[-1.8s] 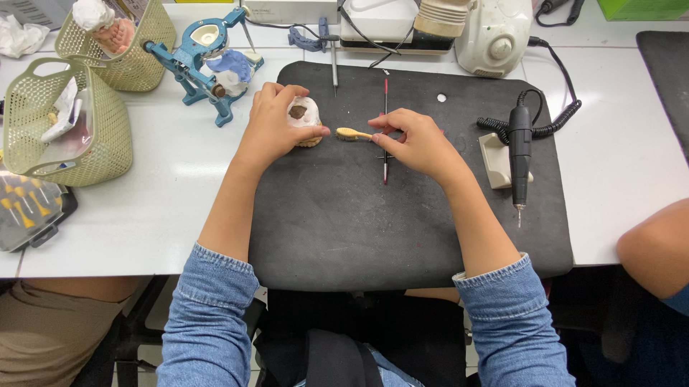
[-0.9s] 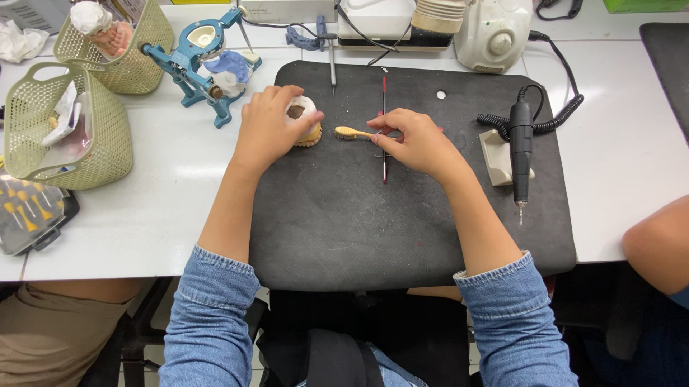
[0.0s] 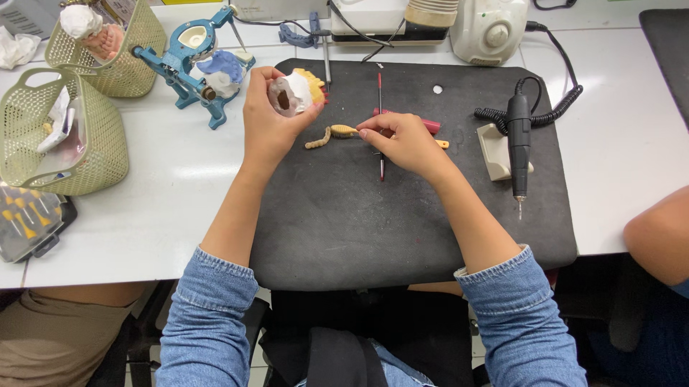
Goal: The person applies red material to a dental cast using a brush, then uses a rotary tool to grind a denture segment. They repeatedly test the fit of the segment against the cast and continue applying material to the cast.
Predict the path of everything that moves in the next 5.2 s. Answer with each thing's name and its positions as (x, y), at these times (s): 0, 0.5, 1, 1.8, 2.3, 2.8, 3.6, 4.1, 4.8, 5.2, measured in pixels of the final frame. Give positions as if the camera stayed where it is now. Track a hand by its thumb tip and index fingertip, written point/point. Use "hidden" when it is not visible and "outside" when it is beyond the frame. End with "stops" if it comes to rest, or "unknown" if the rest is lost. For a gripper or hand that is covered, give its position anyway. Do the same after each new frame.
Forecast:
yellow and white dental cast: (296, 92) (286, 95) (297, 88) (275, 119) stops
curved denture segment: (319, 141) (319, 141) (319, 141) (319, 141) (322, 132) (330, 142) (372, 155) (355, 126) (372, 130) (376, 133)
black rotary handpiece: (519, 144) (519, 144) (519, 144) (519, 144) (519, 144) (520, 145) (524, 86) (472, 153) (465, 177) (463, 179)
left hand: (320, 108)/(284, 80) (301, 105)/(275, 78) (304, 91)/(277, 79) (262, 117)/(246, 108) (325, 145)/(314, 139) (336, 149)/(332, 141) (376, 162)/(373, 161) (352, 128)/(369, 124) (366, 150)/(375, 130) (369, 151)/(378, 134)
right hand: (362, 134)/(359, 129) (366, 138)/(361, 129) (367, 138)/(363, 126) (370, 133)/(367, 125) (485, 125)/(498, 101) (504, 151)/(526, 171) (518, 69)/(507, 80) (413, 154)/(418, 138) (399, 166)/(407, 154) (393, 172)/(400, 158)

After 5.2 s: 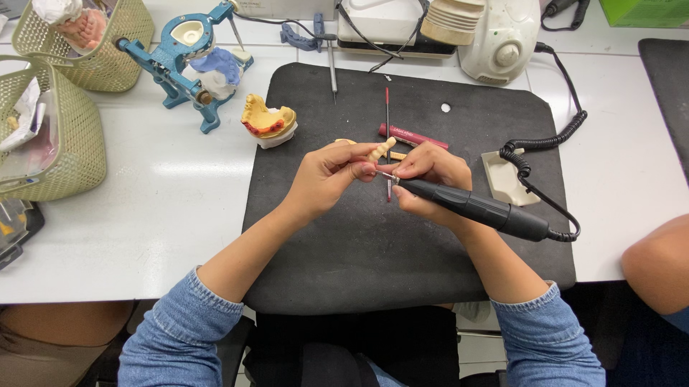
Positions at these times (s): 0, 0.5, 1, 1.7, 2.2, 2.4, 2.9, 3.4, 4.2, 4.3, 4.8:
black rotary handpiece: (474, 207) (475, 210) (485, 213) (507, 206) (505, 211) (503, 211) (509, 210) (510, 219) (506, 226) stops
left hand: (369, 166)/(380, 147) (370, 170)/(379, 153) (369, 173)/(375, 161) (368, 176)/(373, 165) (370, 176)/(375, 164) (369, 176)/(375, 163) (370, 176)/(374, 165) (369, 176)/(373, 167) (366, 172)/(368, 163) stops

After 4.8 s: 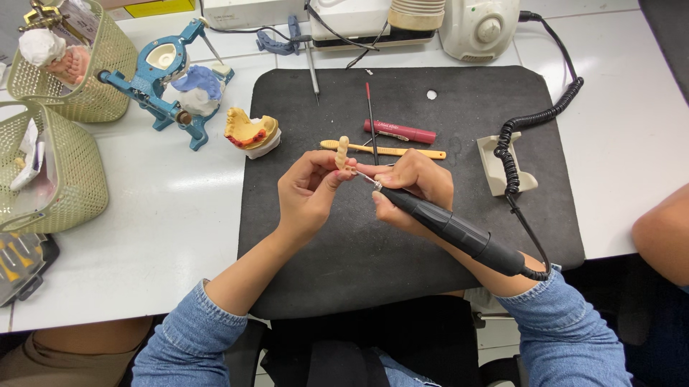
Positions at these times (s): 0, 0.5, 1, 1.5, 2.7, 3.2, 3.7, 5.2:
curved denture segment: (342, 155) (341, 156) (337, 154) (346, 159) (349, 161) (351, 159) (337, 168) (349, 169)
black rotary handpiece: (452, 228) (457, 220) (448, 229) (453, 222) (458, 222) (453, 224) (477, 210) (464, 217)
right hand: (376, 192)/(387, 184) (380, 189)/(390, 180) (375, 193)/(385, 184) (375, 193)/(384, 180) (376, 195)/(387, 183) (371, 192)/(383, 183) (393, 180)/(401, 173) (376, 192)/(389, 181)

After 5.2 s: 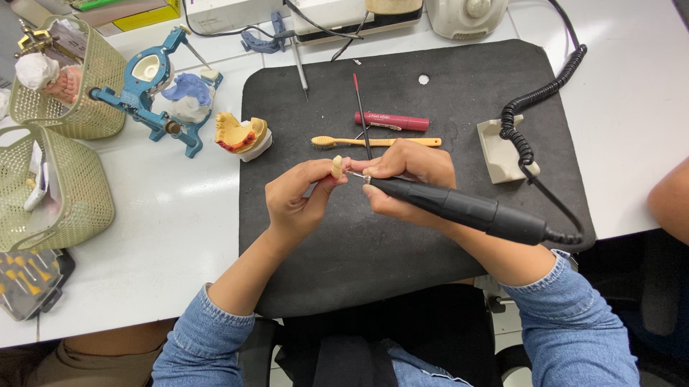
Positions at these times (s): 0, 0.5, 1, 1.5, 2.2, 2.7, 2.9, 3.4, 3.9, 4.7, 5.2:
black rotary handpiece: (459, 207) (451, 213) (461, 211) (457, 212) (461, 198) (452, 211) (454, 211) (451, 218) stops
left hand: (341, 174)/(339, 168) (340, 175)/(339, 167) (337, 174)/(337, 167) (335, 174)/(334, 167) (341, 176)/(346, 148) stops

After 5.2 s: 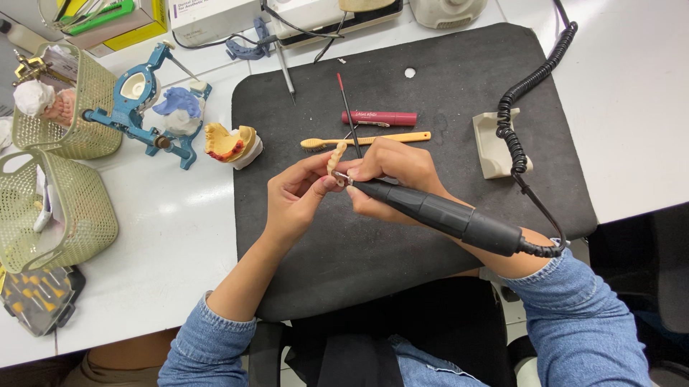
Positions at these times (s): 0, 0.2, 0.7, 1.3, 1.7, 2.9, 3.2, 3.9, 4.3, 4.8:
curved denture segment: (335, 161) (335, 161) (335, 161) (326, 163) (304, 173) (330, 170) (336, 169) (326, 166) (331, 168) (336, 176)
black rotary handpiece: (437, 212) (443, 208) (444, 208) (445, 212) (464, 203) (460, 188) (463, 185) (440, 213) (435, 222) (439, 230)
left hand: (331, 179)/(335, 153) (331, 179)/(336, 154) (331, 179)/(338, 154) (326, 180)/(327, 162) (316, 183)/(299, 169) (339, 194)/(349, 180) (331, 184)/(329, 173) (320, 180)/(318, 171) (328, 185)/(323, 177) (333, 190)/(325, 184)
right hand: (351, 187)/(362, 178) (356, 188)/(373, 181) (358, 187)/(373, 180) (358, 191)/(368, 182) (369, 186)/(378, 175) (374, 164)/(381, 156) (377, 157)/(386, 148) (357, 189)/(363, 181) (353, 188)/(362, 178) (354, 194)/(363, 184)

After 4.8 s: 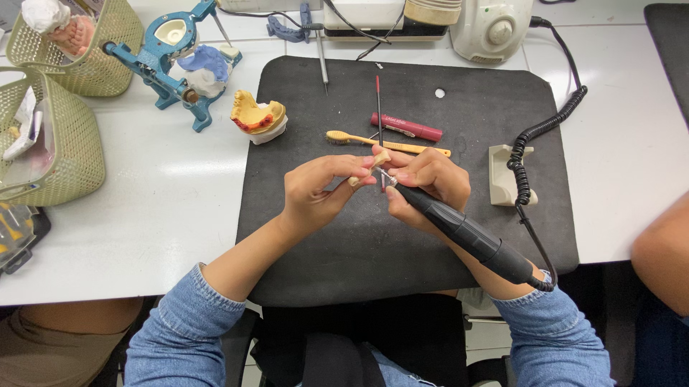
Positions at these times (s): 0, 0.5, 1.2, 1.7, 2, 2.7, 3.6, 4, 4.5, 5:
black rotary handpiece: (464, 231) (467, 234) (467, 232) (479, 222) (473, 228) (467, 235) (473, 236) (470, 236) (475, 228) (476, 221)

